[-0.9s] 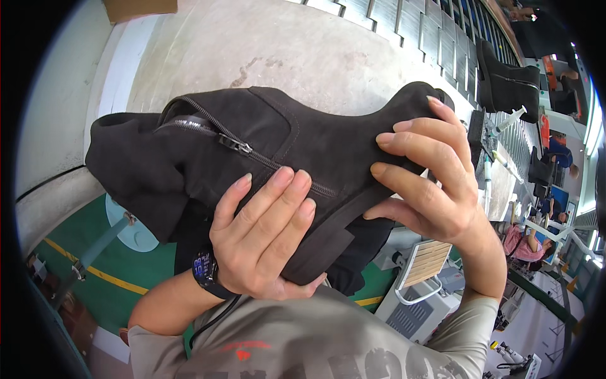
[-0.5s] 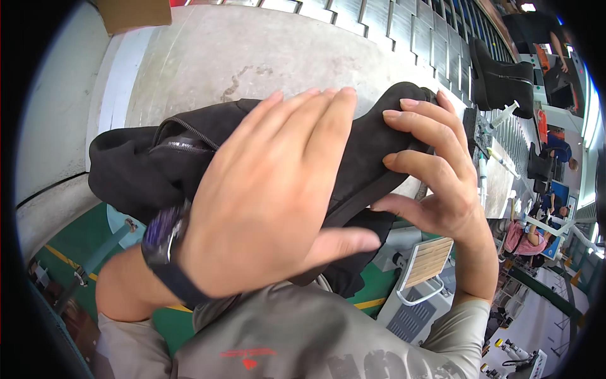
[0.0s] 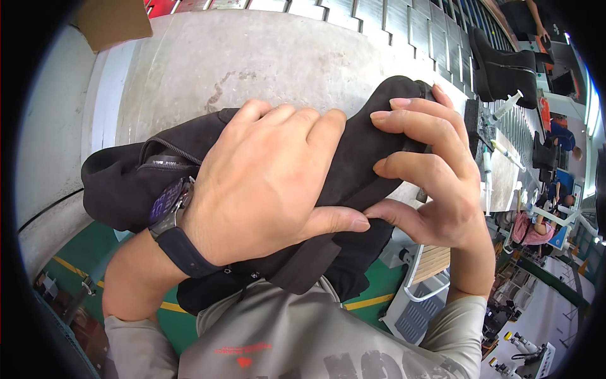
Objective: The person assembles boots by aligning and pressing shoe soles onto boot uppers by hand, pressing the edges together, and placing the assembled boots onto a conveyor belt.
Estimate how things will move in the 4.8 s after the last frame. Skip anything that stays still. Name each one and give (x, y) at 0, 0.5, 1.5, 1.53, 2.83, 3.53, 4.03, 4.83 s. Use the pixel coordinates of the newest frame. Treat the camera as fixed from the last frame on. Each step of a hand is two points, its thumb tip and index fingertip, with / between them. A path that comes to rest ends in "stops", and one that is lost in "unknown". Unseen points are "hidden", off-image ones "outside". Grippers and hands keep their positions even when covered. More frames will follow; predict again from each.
tall black suede boot: (275, 185) (299, 177) (278, 176) (279, 176) (307, 220) (333, 317) (536, 212) (551, 124)
left hand: (353, 226)/(337, 114) (358, 232)/(349, 127) (352, 184)/(323, 96) (349, 182)/(320, 97) (327, 186)/(306, 114) (301, 371)/(393, 188) (489, 214)/(575, 102) unknown
right hand: (368, 215)/(391, 157) (392, 197)/(384, 210) (357, 10)/(349, 32) (362, 11)/(352, 29) (360, 211)/(366, 186) (361, 339)/(443, 256) unknown

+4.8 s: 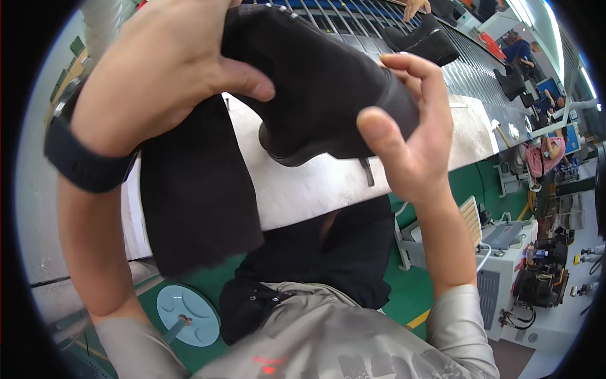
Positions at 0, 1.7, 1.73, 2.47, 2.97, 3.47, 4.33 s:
tall black suede boot: (289, 90) (330, 167) (329, 166) (313, 255) (319, 252) (320, 248) (300, 30)
left hand: (278, 83)/outside (253, 180)/(229, 152) (248, 167)/(225, 144) (278, 209)/(272, 151) (233, 146)/(277, 158) (248, 145)/(259, 174) (281, 151)/(276, 137)
right hand: (353, 112)/(387, 57) (343, 262)/(377, 196) (335, 265)/(379, 202) (316, 261)/(318, 222) (314, 248)/(311, 216) (303, 266)/(300, 239) (305, 51)/(319, 44)

